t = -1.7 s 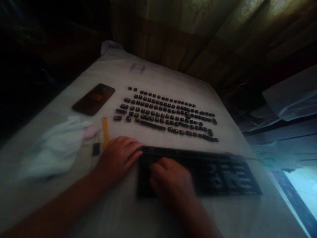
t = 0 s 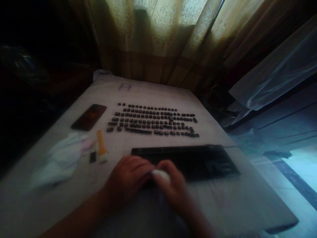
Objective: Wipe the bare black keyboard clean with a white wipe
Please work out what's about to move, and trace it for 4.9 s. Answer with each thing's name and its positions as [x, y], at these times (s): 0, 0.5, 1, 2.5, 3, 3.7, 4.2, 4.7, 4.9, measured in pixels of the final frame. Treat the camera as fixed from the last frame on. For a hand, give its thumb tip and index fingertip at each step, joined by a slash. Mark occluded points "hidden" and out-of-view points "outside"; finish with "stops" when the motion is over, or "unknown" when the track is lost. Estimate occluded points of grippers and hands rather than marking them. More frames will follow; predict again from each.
white wipe: [161, 176] [163, 178] [180, 181] [172, 172] [152, 161] [155, 148] [165, 155] [166, 150] [168, 154]
bare black keyboard: [184, 163] [184, 163] [184, 163] [184, 163] [184, 163] [184, 163] [188, 164] [202, 171] [210, 175]
left hand: [148, 175]/[153, 168] [149, 179]/[150, 172] [173, 185]/[171, 178] [168, 174]/[164, 169] [153, 163]/[149, 155] [144, 142]/[141, 137] [133, 146]/[129, 140] unknown
right hand: [156, 174]/[156, 173] [165, 183]/[161, 171] [178, 177]/[174, 172] [177, 176]/[173, 169] [164, 174]/[161, 176] [165, 159]/[160, 161] [174, 166]/[170, 167] [172, 162]/[167, 162] [170, 168]/[165, 168]

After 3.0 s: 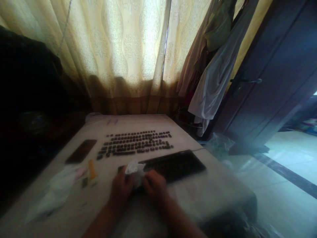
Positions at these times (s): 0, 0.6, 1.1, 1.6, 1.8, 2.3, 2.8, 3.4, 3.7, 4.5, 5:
white wipe: [135, 172] [137, 163] [145, 166] [145, 162] [145, 162] [146, 167] [152, 165] [141, 166] [137, 169] [132, 178] [135, 179]
bare black keyboard: [162, 169] [162, 169] [164, 169] [168, 167] stops
left hand: [135, 173]/[133, 169] [129, 160]/[126, 157] [121, 166]/[118, 163] unknown
right hand: [144, 179]/[143, 183] [144, 168]/[142, 172] [153, 173]/[150, 175] [151, 170]/[148, 172] [148, 173]/[145, 175] [155, 159]/[153, 162] [152, 149]/[151, 152] [156, 160]/[159, 159] [156, 160]/[155, 159] [153, 169]/[147, 169] [149, 168]/[147, 169]

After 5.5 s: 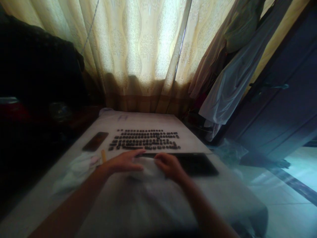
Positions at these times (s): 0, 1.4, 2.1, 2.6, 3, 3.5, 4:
white wipe: [149, 170] [158, 177] [157, 178] [153, 181] [157, 182] [150, 176] [150, 176]
left hand: [142, 169]/[145, 152] [158, 160]/[158, 162] [156, 169]/[155, 159] [153, 170]/[151, 170] [148, 172]/[147, 175] [144, 174]/[143, 178] [137, 178]/[139, 177]
right hand: [156, 162]/[153, 162] [159, 162]/[158, 161] [158, 162]/[155, 158] [149, 173]/[150, 176] [149, 170]/[150, 177] [144, 175]/[143, 173] [145, 175]/[144, 178]

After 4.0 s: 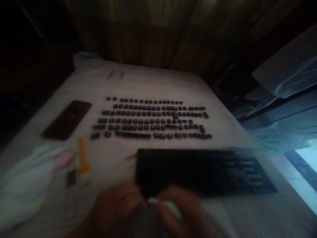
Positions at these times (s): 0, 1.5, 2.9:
white wipe: [164, 206] [160, 181] [167, 181]
left hand: [140, 207]/[144, 205] [134, 182]/[138, 166] [131, 179]/[136, 171]
right hand: [156, 204]/[153, 205] [161, 175]/[157, 183] [167, 177]/[162, 183]

